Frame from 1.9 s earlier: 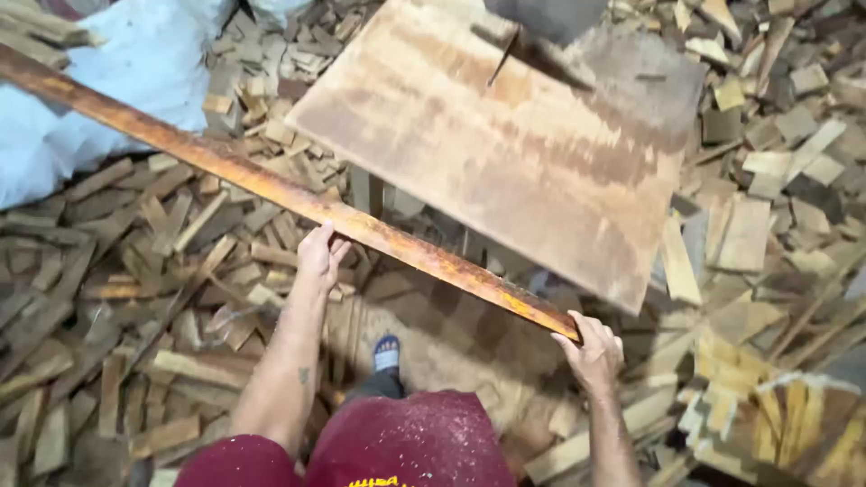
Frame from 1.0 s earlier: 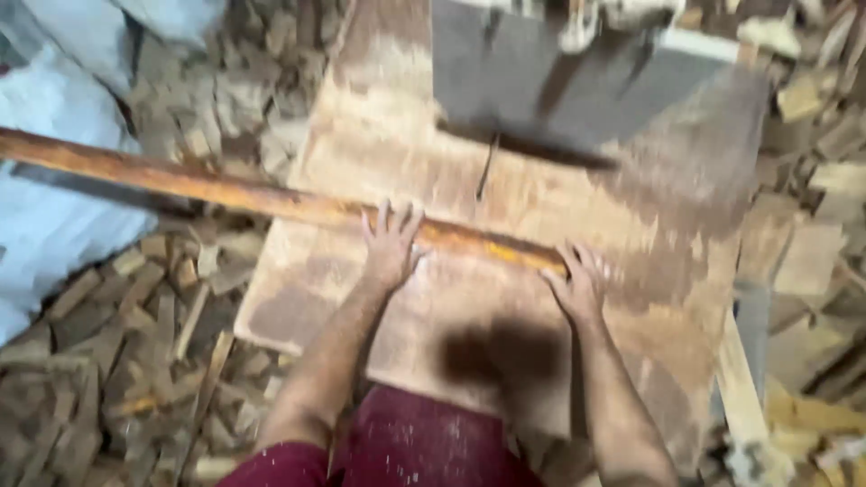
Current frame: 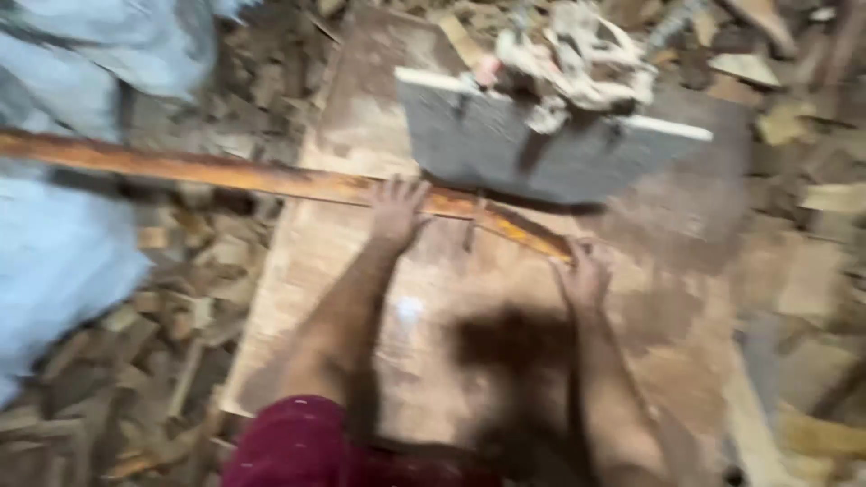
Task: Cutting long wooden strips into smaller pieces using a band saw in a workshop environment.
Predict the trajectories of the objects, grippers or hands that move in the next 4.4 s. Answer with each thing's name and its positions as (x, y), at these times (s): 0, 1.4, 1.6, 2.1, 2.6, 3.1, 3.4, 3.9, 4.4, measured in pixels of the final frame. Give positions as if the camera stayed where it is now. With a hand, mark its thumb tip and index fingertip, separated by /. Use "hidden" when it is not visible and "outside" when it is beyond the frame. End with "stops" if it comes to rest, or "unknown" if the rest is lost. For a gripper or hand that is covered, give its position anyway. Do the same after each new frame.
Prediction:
long orange-brown wooden strip: (237, 173) (339, 347) (354, 360) (351, 348) (351, 348) (410, 364) (377, 331) (301, 268) (323, 224)
small orange wooden offcut: (528, 234) (468, 288) (464, 278) (471, 238) (587, 259) hidden hidden hidden hidden
left hand: (433, 220)/(425, 183) (499, 418)/(513, 374) (480, 378)/(486, 345) (437, 245)/(436, 212) (326, 168)/(325, 149) (424, 397)/(416, 345) (370, 344)/(362, 303) (391, 297)/(382, 256) (403, 264)/(394, 223)
right hand: (549, 259)/(568, 238) (504, 311)/(509, 282) (500, 305)/(507, 276) (496, 259)/(507, 231) (620, 248)/(625, 247) (541, 399)/(569, 362) (501, 372)/(524, 335) (525, 324)/(548, 290) (532, 295)/(554, 262)

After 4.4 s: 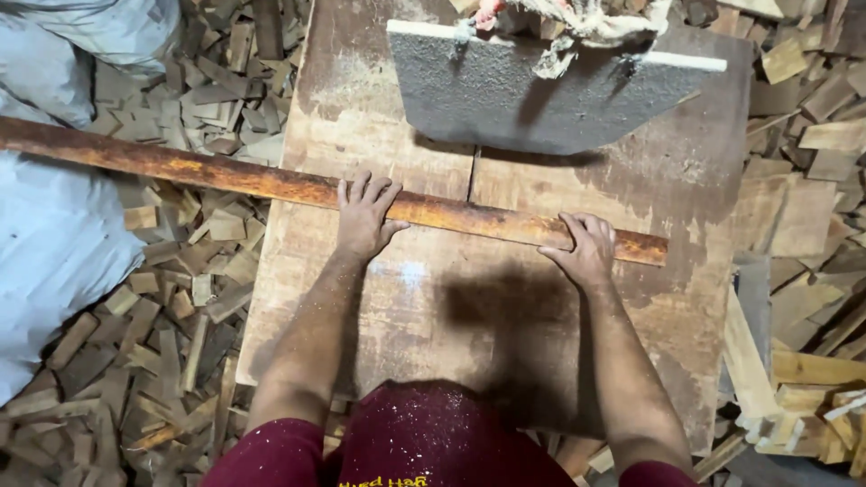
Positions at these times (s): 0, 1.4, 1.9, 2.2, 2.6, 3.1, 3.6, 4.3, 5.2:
long orange-brown wooden strip: (325, 192) (375, 340) (377, 321) (381, 321) (347, 317) (349, 262) (346, 202) (254, 206) (402, 307)
short wooden slat with pale patch: hidden (585, 335) (536, 359) (541, 365) (541, 364) (568, 290) (571, 241) (596, 268) (520, 331)
left hand: (409, 228)/(397, 187) (540, 404)/(549, 355) (446, 356)/(452, 302) (452, 364)/(456, 318) (453, 365)/(457, 319) (414, 286)/(404, 243) (420, 238)/(411, 195) (406, 245)/(400, 205) (424, 350)/(423, 298)
right hand: (541, 251)/(562, 216) (570, 350)/(595, 317) (513, 373)/(532, 336) (528, 385)/(550, 343) (528, 382)/(547, 347) (560, 309)/(574, 271) (561, 259)/(574, 222) (582, 284)/(607, 251) (516, 353)/(530, 315)

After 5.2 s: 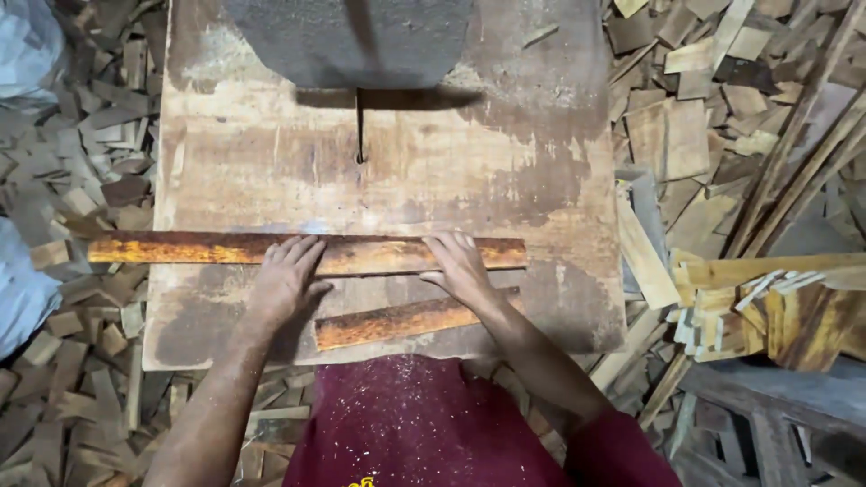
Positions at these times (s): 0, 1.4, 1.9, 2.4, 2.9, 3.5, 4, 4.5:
long orange-brown wooden strip: (300, 253) (345, 172) (338, 163) (354, 167) (361, 168) (354, 164) (351, 144) (241, 198)
short wooden slat with pale patch: (421, 254) (449, 169) (456, 160) (465, 163) (462, 166) (459, 162) (458, 143) (488, 188)
left hand: (331, 291)/(320, 240) (322, 193)/(302, 156) (325, 186)/(307, 149) (326, 186)/(312, 147) (325, 188)/(305, 146) (324, 185)/(304, 144) (322, 162)/(304, 123) (309, 208)/(288, 172)
right hand: (423, 278)/(426, 236) (451, 191)/(450, 152) (463, 185)/(464, 145) (467, 190)/(469, 148) (463, 187)/(462, 149) (460, 182)/(459, 144) (458, 165)/(458, 128) (481, 207)/(492, 171)

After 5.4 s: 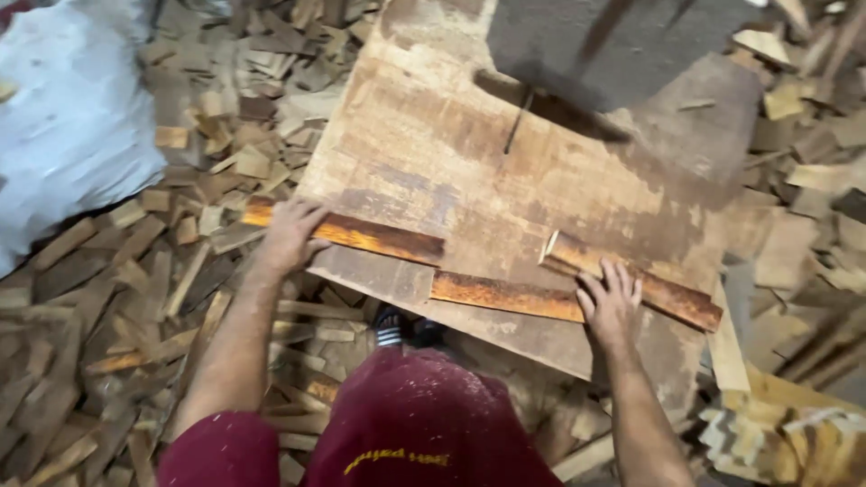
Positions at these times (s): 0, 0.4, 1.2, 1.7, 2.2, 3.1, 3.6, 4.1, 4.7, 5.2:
long orange-brown wooden strip: (344, 231) (326, 226) (475, 266) (463, 241) (468, 229) (479, 200) (488, 177) (495, 154) (504, 131) (509, 119)
short wooden slat with pale patch: (633, 281) (651, 283) stops
short orange-brown wooden slat: (514, 298) (526, 298) (651, 368) stops
left hand: (330, 245)/(327, 208) (317, 242)/(309, 207) (459, 284)/(459, 251) (455, 264)/(459, 230) (459, 255)/(465, 222) (471, 226)/(475, 194) (461, 255)/(468, 213) (464, 240)/(474, 195) (477, 211)/(485, 167) (485, 191)/(495, 145)
right hand: (574, 296)/(581, 278) (482, 318)/(496, 281) (437, 353)/(468, 304) (431, 336)/(457, 283) (437, 322)/(464, 273) (447, 291)/(475, 243) (456, 268)/(484, 219) (462, 239)/(492, 197) (475, 213)/(506, 178) (488, 198)/(508, 177)

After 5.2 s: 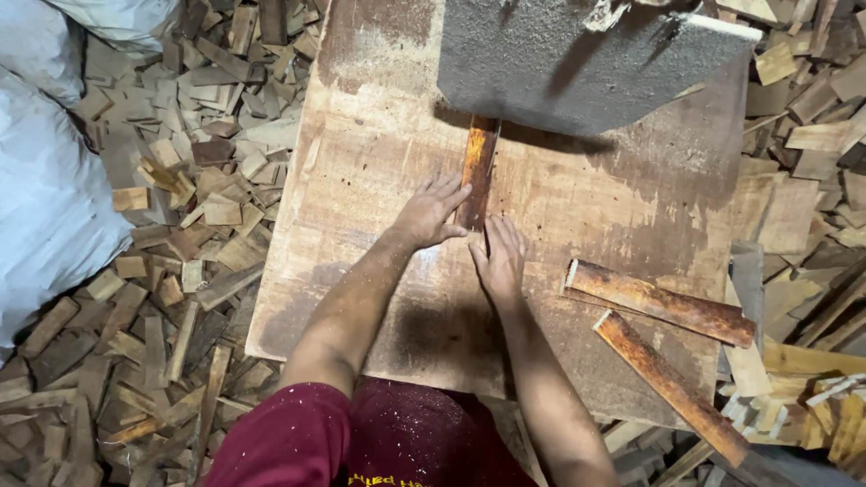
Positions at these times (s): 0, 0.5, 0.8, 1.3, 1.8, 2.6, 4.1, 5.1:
long orange-brown wooden strip: (479, 156) (480, 148) (482, 146) (481, 140) (476, 138) (385, 247) (317, 258) (317, 258)
short wooden slat with pale patch: (662, 303) (662, 303) (662, 303) (662, 303) (662, 303) (664, 305) (459, 330) (474, 299)
left hand: (468, 238)/(469, 185) (468, 215)/(471, 163) (469, 205)/(473, 152) (468, 193)/(474, 136) (461, 189)/(468, 141) (360, 341)/(347, 318) (455, 429)/(447, 381) (468, 351)/(454, 308)
right hand: (472, 243)/(490, 218) (474, 297)/(487, 274) (473, 295)/(488, 272) (472, 295)/(487, 272) (473, 293)/(486, 272) (596, 309)/(627, 273) (467, 404)/(477, 361) (453, 418)/(477, 370)

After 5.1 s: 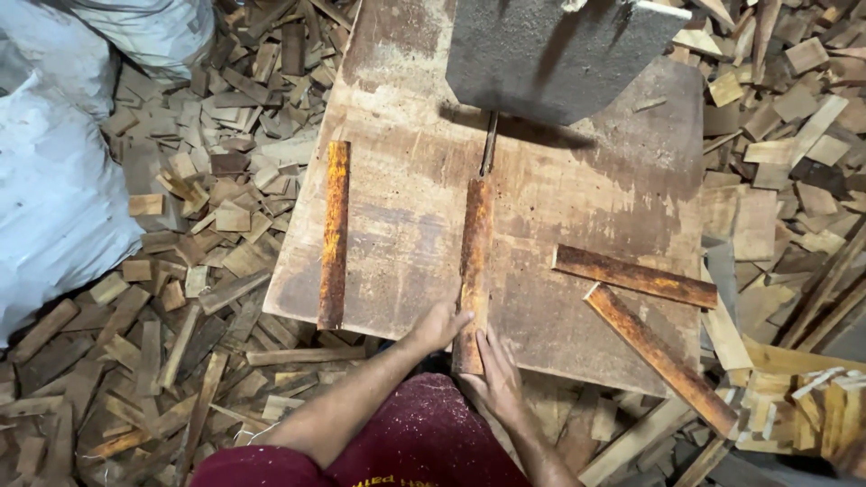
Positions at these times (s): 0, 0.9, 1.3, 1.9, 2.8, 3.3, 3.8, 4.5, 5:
short wooden slat with pale patch: (475, 275) (478, 261) (479, 256) (482, 241) (486, 211) (489, 198) (491, 178) (490, 156) (489, 150)
left hand: (471, 313)/(458, 277) (457, 365)/(468, 306) (459, 358)/(470, 301) (464, 341)/(474, 285) (470, 302)/(480, 248) (471, 284)/(481, 230) (473, 260)/(479, 209) (475, 222)/(473, 181) (443, 251)/(434, 220)
right hand: (457, 378)/(479, 329) (460, 355)/(481, 321) (462, 348)/(482, 315) (465, 334)/(485, 300) (472, 298)/(488, 263) (474, 282)/(491, 246) (476, 259)/(493, 224) (478, 222)/(496, 188) (482, 206)/(497, 174)

